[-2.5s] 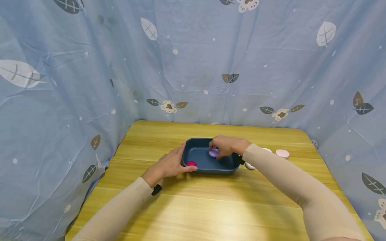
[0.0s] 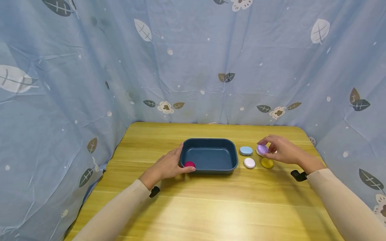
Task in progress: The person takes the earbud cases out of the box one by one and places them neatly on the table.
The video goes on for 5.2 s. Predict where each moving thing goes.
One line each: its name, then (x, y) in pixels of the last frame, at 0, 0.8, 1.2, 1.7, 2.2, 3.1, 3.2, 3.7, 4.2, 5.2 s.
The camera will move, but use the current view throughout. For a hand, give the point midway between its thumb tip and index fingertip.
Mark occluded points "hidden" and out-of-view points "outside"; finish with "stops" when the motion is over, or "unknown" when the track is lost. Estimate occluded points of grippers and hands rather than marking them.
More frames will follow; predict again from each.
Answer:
purple earbud case: (262, 150) (282, 160) (284, 163) stops
right hand: (259, 152) (278, 162) (279, 164) (280, 165) (278, 159) (230, 149) (224, 150) (200, 156) (189, 166) (189, 169)

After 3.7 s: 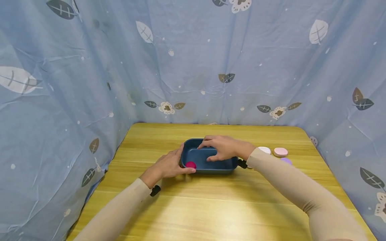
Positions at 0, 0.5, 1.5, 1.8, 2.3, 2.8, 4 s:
magenta earbud case: (191, 165) (191, 165) (191, 165) (194, 163) (204, 155) (221, 153) (253, 174)
right hand: (201, 156) (190, 166) (190, 169) (192, 165) (201, 157) (219, 156) (251, 175)

